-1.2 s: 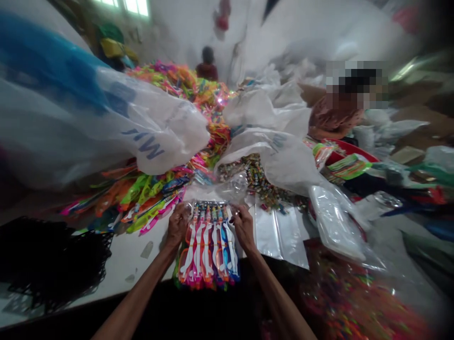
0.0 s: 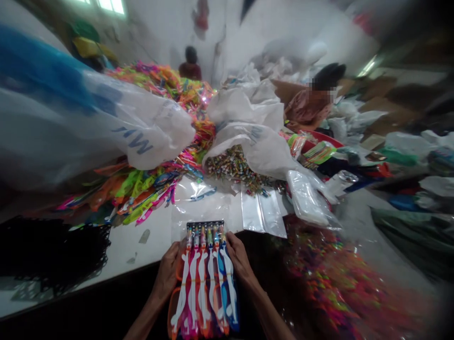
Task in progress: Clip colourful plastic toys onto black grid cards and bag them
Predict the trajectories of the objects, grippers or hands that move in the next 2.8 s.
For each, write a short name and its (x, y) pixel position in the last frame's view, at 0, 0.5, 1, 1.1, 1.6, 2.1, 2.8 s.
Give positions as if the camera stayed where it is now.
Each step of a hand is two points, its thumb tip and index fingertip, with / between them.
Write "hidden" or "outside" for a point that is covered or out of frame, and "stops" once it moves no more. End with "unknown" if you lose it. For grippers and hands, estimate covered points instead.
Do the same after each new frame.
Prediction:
clear plastic bag: (204, 210) (202, 251) (199, 295) (204, 311) (206, 254) (202, 211) (198, 211)
grid card filled with colourful toy glasses: (204, 281) (201, 316) (202, 323) (204, 326) (210, 275) (203, 220) (198, 223)
left hand: (188, 245)/(192, 251) (176, 294)/(180, 295) outside outside (168, 228)/(161, 244) (180, 193)/(173, 189) (167, 200)/(158, 201)
right hand: (223, 237)/(221, 245) (227, 286)/(230, 301) outside (251, 336)/(238, 336) (246, 212)/(247, 218) (232, 187)/(231, 190) (232, 195)/(227, 183)

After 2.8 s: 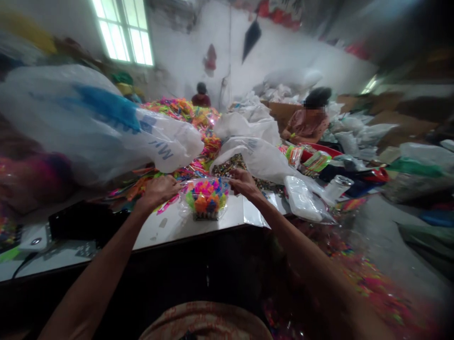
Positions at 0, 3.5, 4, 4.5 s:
clear plastic bag: (206, 195) hidden hidden (219, 173)
grid card filled with colourful toy glasses: (206, 197) hidden hidden (219, 178)
shiny pack of small plastic bags: (304, 198) (305, 182) stops
right hand: (230, 183)/(227, 176) (309, 191)/(310, 192) (304, 205)/(300, 201) (277, 159)/(279, 168)

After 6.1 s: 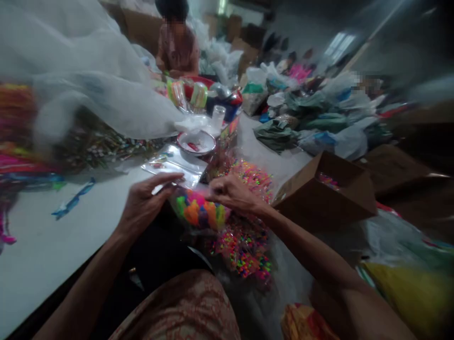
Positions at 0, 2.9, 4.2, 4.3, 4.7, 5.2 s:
blue toy glasses: (74, 199) (69, 217) (42, 279) (43, 278) (43, 275) (44, 270)
small cylindrical light module: hidden (64, 174) (24, 230) (19, 236) (32, 242) (8, 258)
left hand: (179, 184)/(181, 176) (55, 215)/(60, 213) (0, 239)/(44, 243) (4, 239)/(48, 245) (36, 242)/(51, 251) outside/(30, 268)
right hand: (205, 198)/(221, 201) (76, 177)/(76, 180) (2, 229)/(32, 220) outside/(32, 222) (17, 236)/(45, 225) (25, 254)/(19, 254)

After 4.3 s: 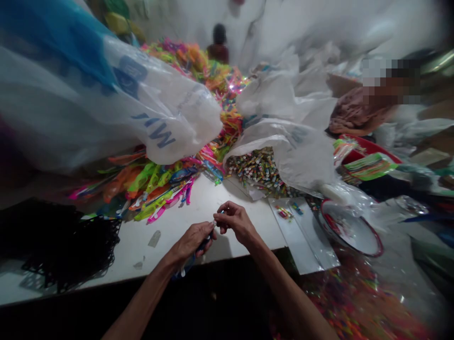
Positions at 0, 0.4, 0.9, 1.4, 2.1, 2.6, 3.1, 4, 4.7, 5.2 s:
blue toy glasses: (195, 251) (191, 246) (186, 240) (199, 209) (142, 194) (188, 198) (166, 195) (121, 237) (130, 229) (134, 230)
small cylindrical light module: (215, 222) (211, 226) (198, 225) hidden hidden hidden hidden hidden hidden hidden
black grid card: hidden hidden hidden (64, 256) (138, 253) (160, 248) (162, 247) (165, 243) (169, 239) (165, 246)
lime green toy glasses: hidden hidden hidden hidden hidden hidden hidden (160, 185) (191, 223) (166, 205)
left hand: (213, 222)/(217, 239) (213, 229)/(211, 240) (199, 225)/(199, 241) (89, 244)/(80, 225) (138, 234)/(147, 224) (149, 255)/(147, 239) (150, 257)/(149, 247) (144, 236)/(138, 230) (152, 230)/(152, 224) (151, 232)/(150, 225)
right hand: (214, 215)/(220, 214) (213, 221)/(220, 219) (202, 229)/(198, 223) (202, 223)/(204, 224) (161, 203)/(156, 199) (175, 220)/(175, 219) (152, 225)/(150, 225) (166, 196)/(164, 194) (212, 242)/(207, 243) (156, 233)/(152, 237)

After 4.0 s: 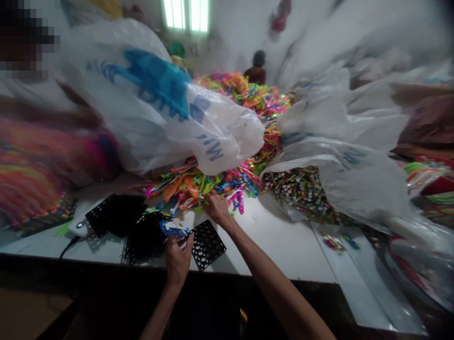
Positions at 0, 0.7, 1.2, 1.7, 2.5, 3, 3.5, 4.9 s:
blue toy glasses: (174, 230) (180, 225) (181, 227) (171, 219) (183, 216) (187, 216) (186, 222) hidden
black grid card: (206, 245) (209, 242) (205, 247) (211, 240) (219, 243) (210, 250) (215, 243) (220, 234)
lime green toy glasses: (204, 192) (229, 231) (210, 210) (184, 221) (191, 220) (193, 217) (192, 222) hidden
pink toy glasses: hidden hidden hidden (222, 202) (225, 212) (219, 218) (197, 222) (193, 226)
left hand: (191, 234)/(185, 228) (196, 230)/(195, 225) (194, 232)/(193, 225) (192, 232)/(176, 208) (198, 209)/(197, 203) (205, 211)/(200, 208) (206, 223)/(192, 203) (198, 223)/(202, 207)
right hand: (209, 202)/(206, 199) (249, 255)/(244, 254) (201, 233)/(198, 236) (217, 222)/(211, 212) (239, 227)/(237, 228) (209, 238)/(211, 239) unknown

